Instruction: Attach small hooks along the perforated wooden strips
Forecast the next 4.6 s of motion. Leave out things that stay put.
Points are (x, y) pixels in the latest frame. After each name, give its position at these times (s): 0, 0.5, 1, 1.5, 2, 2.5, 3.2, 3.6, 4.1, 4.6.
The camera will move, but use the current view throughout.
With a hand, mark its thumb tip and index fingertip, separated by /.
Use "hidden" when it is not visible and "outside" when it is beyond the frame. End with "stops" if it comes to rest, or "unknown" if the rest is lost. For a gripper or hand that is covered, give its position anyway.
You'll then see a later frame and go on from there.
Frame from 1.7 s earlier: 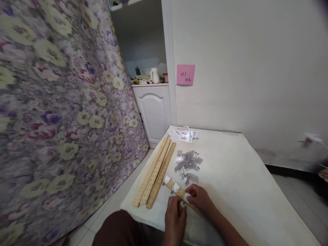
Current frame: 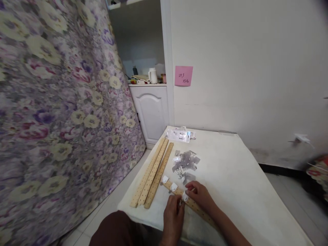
small white adhesive hook: hidden hidden hidden hidden hidden hidden hidden (186, 180) (186, 179) (192, 182)
clear plastic backing piece: (190, 177) (190, 177) (190, 177) (191, 177) (192, 175) (190, 176) (205, 177) (200, 173) stops
right hand: (188, 191)/(186, 188) (185, 195)/(185, 193) (184, 194)/(185, 192) (194, 182)/(193, 174) (199, 173)/(197, 173) (192, 180)/(192, 183) (210, 178)/(211, 181) (199, 170)/(197, 168) (188, 182)/(188, 179) (195, 182)/(196, 184)

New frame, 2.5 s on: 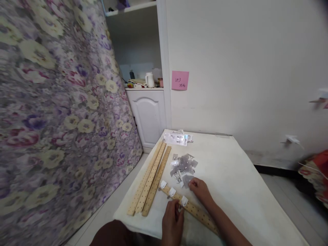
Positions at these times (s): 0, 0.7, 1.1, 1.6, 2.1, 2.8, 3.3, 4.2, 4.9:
small white adhesive hook: hidden hidden (184, 184) (184, 183) (191, 187) (212, 201) (213, 204) (203, 226) (207, 233)
clear plastic backing piece: (188, 180) (204, 180) (198, 177) stops
left hand: (182, 209)/(181, 203) (181, 210)/(182, 206) (182, 209)/(183, 208) (181, 209)/(182, 207) (180, 210)/(182, 207) (182, 211)/(182, 207) (199, 221)/(198, 219) (203, 226)/(203, 220) (206, 228)/(208, 228)
right hand: (190, 184)/(190, 187) (208, 181)/(209, 184) (197, 174)/(195, 172) (186, 186)/(186, 183) (194, 187)/(195, 189) (214, 199)/(216, 203) (214, 202)/(214, 204) (205, 217)/(206, 219) (205, 222)/(207, 223)

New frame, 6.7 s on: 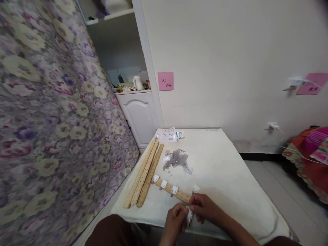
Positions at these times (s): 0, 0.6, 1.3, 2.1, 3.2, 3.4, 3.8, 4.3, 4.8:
small white adhesive hook: (189, 214) (184, 210) (184, 209) (186, 195) stops
small white adhesive hook: (196, 189) (195, 188) (200, 183) stops
left hand: (188, 206)/(186, 216) (185, 204)/(182, 213) (185, 203)/(184, 212) (185, 207)/(186, 207) (183, 203)/(185, 204) (183, 204)/(185, 201) (182, 205)/(184, 198) stops
right hand: (190, 208)/(191, 208) (200, 192)/(193, 187) (201, 185)/(199, 182) (189, 194)/(189, 194) (189, 193)/(187, 192) (189, 194)/(186, 192) (188, 193)/(185, 192) (188, 193)/(185, 192) (187, 196)/(185, 193)

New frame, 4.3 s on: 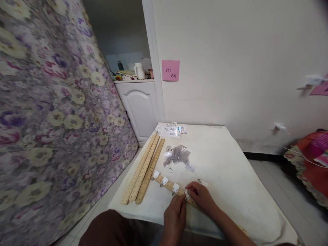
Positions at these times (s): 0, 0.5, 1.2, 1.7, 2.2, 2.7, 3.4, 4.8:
small white adhesive hook: (203, 183) (203, 183) (203, 183) (203, 183) (205, 184) (205, 183) (204, 189) (203, 204)
left hand: (185, 203)/(188, 196) (185, 204)/(188, 197) (185, 203)/(189, 197) (185, 202)/(188, 196) (184, 202)/(185, 195) (182, 207)/(182, 195) (189, 212)/(188, 203) (200, 215)/(204, 209)
right hand: (190, 192)/(187, 191) (188, 195)/(187, 191) (188, 196)/(187, 192) (189, 195)/(188, 192) (202, 185)/(199, 184) (206, 187)/(205, 182) (204, 189)/(203, 188) (205, 201)/(200, 199)

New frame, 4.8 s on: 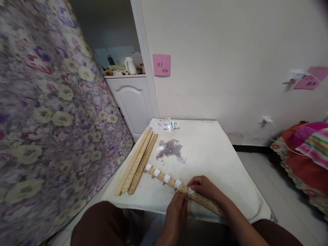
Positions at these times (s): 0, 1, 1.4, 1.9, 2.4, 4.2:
left hand: (187, 201)/(191, 196) (186, 202)/(191, 193) (184, 204)/(192, 192) (183, 203)/(192, 192) (184, 203)/(193, 193) (159, 159)/(161, 160)
right hand: (193, 189)/(188, 188) (194, 189)/(189, 189) (193, 189)/(188, 189) (194, 193)/(189, 190) (194, 195)/(189, 190) (200, 184)/(195, 180)

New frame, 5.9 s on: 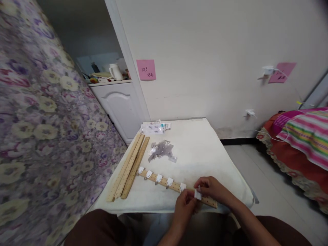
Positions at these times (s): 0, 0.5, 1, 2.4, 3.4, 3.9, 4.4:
left hand: (198, 199)/(197, 198) (200, 198)/(199, 203) (201, 200)/(196, 202) (201, 200)/(195, 202) (199, 206)/(200, 200) stops
right hand: (199, 191)/(196, 189) (198, 193)/(194, 189) (202, 201)/(197, 197) (201, 193)/(195, 191) stops

